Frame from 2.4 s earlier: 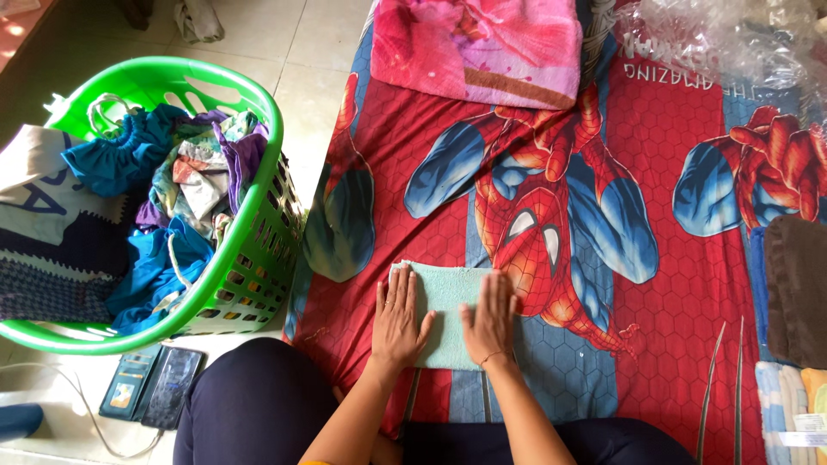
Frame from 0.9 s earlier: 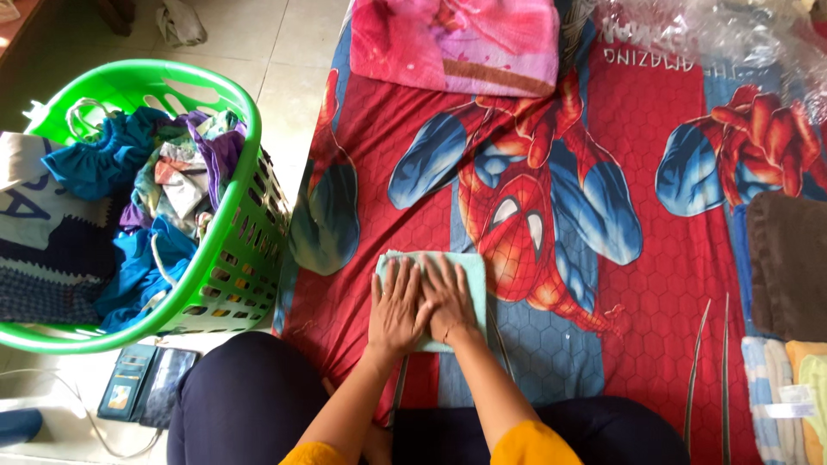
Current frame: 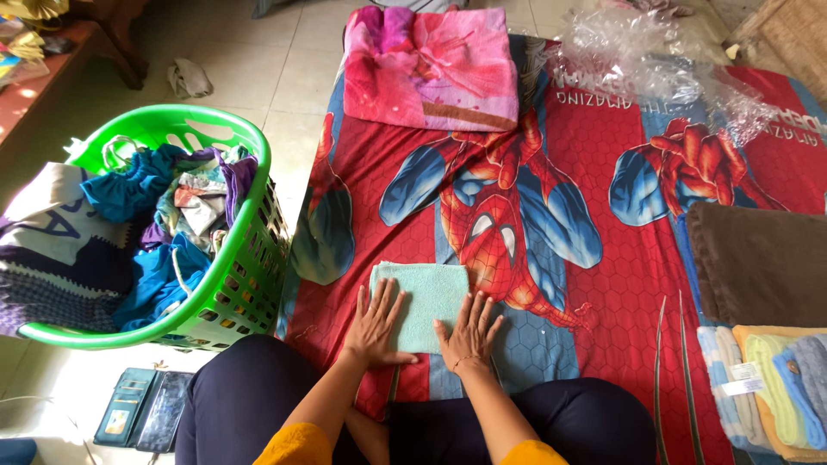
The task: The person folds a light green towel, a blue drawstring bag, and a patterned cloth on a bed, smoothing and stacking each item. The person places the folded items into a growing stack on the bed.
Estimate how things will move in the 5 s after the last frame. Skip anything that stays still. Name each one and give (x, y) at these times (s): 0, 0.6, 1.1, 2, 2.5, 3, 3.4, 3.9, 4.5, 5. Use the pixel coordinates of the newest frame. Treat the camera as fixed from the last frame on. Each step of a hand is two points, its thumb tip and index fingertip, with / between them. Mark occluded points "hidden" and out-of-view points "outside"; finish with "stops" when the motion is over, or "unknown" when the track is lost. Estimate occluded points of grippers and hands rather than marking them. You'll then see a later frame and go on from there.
light green towel: (420, 306) (427, 296) (444, 309) (445, 314) stops
left hand: (415, 362)/(398, 293) (446, 316)/(460, 295) (408, 285)/(419, 291) (431, 330)/(424, 300) (436, 333)/(420, 302) (431, 323)/(420, 293) (440, 309)/(424, 274) (443, 304)/(418, 272) (446, 354)/(417, 311) (422, 354)/(403, 326)
right hand: (435, 318)/(473, 292) (519, 307)/(527, 292) (486, 294)/(475, 306) (441, 322)/(439, 293) (431, 324)/(447, 291) (473, 292)/(489, 267) (422, 307)/(424, 279) (439, 295)/(464, 268) (467, 322)/(497, 301) (488, 327)/(496, 320)

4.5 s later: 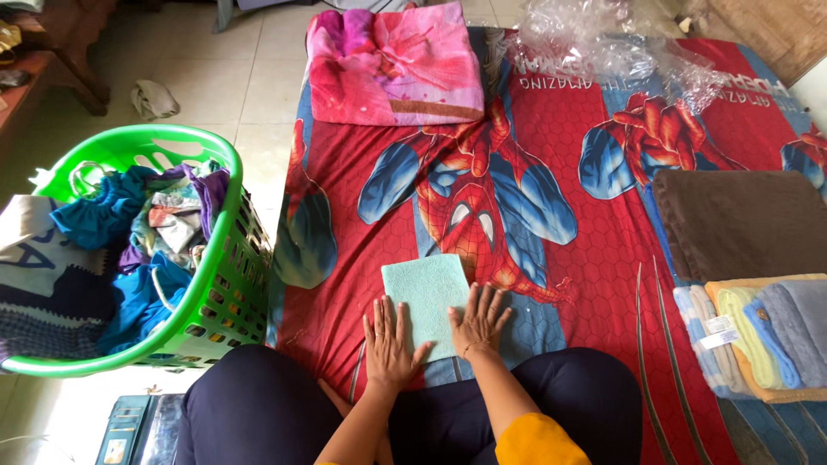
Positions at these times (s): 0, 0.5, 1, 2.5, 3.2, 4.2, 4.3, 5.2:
light green towel: (430, 306) (429, 307) (434, 301) (624, 279) outside outside outside outside
left hand: (432, 340)/(399, 301) (410, 343)/(389, 318) (412, 330)/(411, 331) (440, 329)/(448, 330) (459, 321)/(470, 328) (452, 322)/(460, 329) (451, 323)/(460, 330) (459, 325)/(467, 328)
right hand: (451, 307)/(479, 284) (473, 309)/(481, 302) (468, 309)/(468, 314) (661, 274)/(663, 274) outside (818, 281)/outside (798, 276)/outside (768, 249)/(778, 247)

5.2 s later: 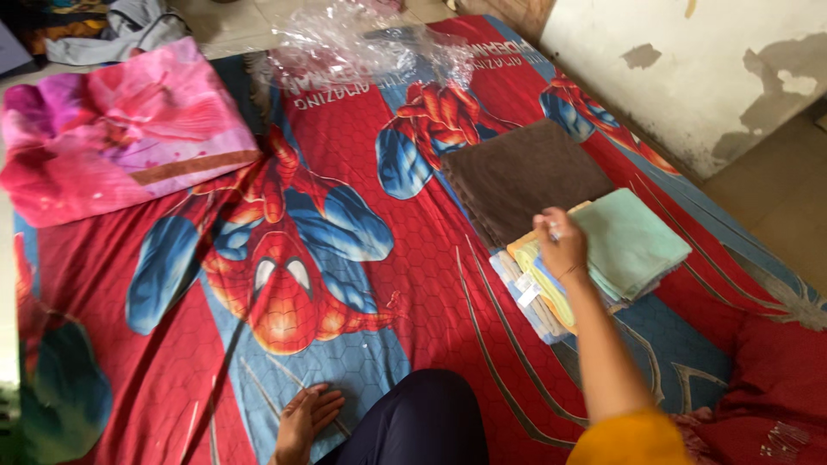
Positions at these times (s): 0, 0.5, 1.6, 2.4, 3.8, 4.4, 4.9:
blue drawstring bag: hidden outside outside outside hidden outside (243, 358)
left hand: (312, 391)/(326, 387) (259, 400)/(271, 391) outside outside outside outside (251, 424)/(226, 379)
right hand: (535, 217)/(543, 210) outside outside outside outside (231, 60)/(228, 69) (398, 266)/(420, 248)

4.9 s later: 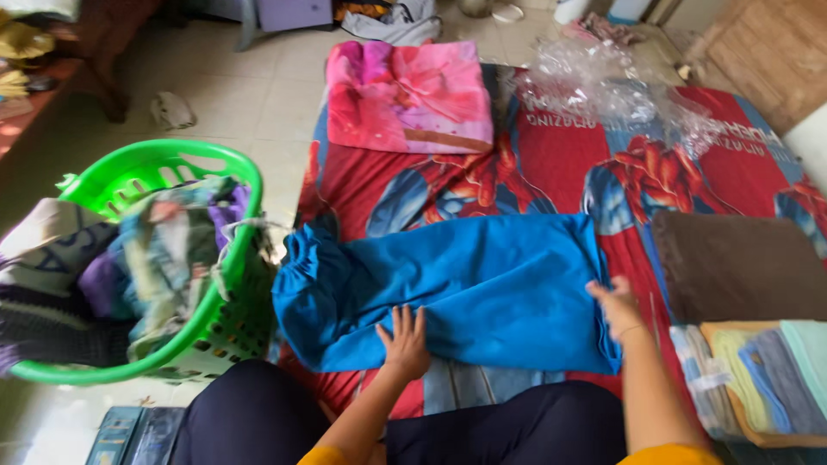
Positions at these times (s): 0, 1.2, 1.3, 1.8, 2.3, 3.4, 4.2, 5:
blue drawstring bag: (459, 291) (477, 313) (465, 311) (451, 313) (458, 313) (522, 208) (491, 285) (483, 282)
left hand: (423, 347)/(419, 304) (331, 329)/(275, 325) (332, 322)/(278, 313) (265, 315)/(279, 297) (272, 305)/(297, 289) (277, 191)/(285, 182) (321, 312)/(321, 313) (380, 304)/(369, 276)
right hand: (583, 281)/(603, 276) (622, 340)/(641, 344) (638, 351)/(659, 355) (652, 380)/(667, 376) (661, 356)/(664, 370) (725, 269)/(738, 259) (662, 350)/(665, 342) (417, 310)/(423, 281)

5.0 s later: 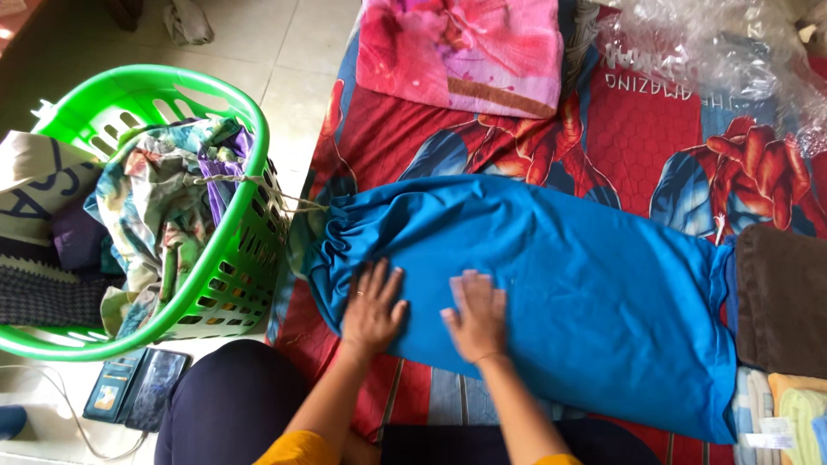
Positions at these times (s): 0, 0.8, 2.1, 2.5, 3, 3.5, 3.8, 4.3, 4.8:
blue drawstring bag: (530, 291) (526, 303) (515, 289) (501, 288) (495, 290) (535, 300) (540, 304) (531, 291) (445, 279)
left hand: (406, 305)/(397, 270) (404, 244)/(388, 208) (414, 242)/(402, 209) (555, 301)/(561, 265) (582, 313)/(582, 278) (429, 279)/(429, 261) (342, 250)/(310, 241) (333, 224)/(347, 226) (262, 172)/(274, 174)
right hand: (447, 313)/(459, 281) (488, 283)/(498, 253) (605, 311)/(622, 284) (571, 316)/(585, 284) (669, 301)/(701, 287) (619, 348)/(646, 327) (404, 341)/(409, 322) (363, 311)/(362, 272) (267, 309)/(280, 245)

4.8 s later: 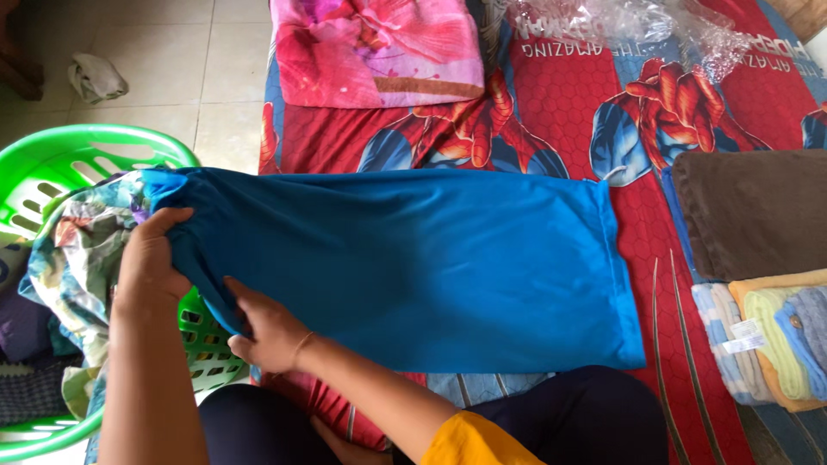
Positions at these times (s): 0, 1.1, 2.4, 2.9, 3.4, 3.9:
blue drawstring bag: (407, 269) (493, 276) (519, 269) (515, 268) (522, 271) (523, 274)
left hand: (193, 205)/(206, 204) (485, 360)/(475, 307) (425, 372)/(421, 363) (457, 313)/(431, 277) (455, 285)/(431, 251) (469, 283)/(448, 249)
right hand: (230, 340)/(228, 272) (589, 259)/(612, 249) (460, 348)/(473, 343) (526, 261)/(550, 238) (467, 233)/(468, 207) (428, 191)/(429, 163)

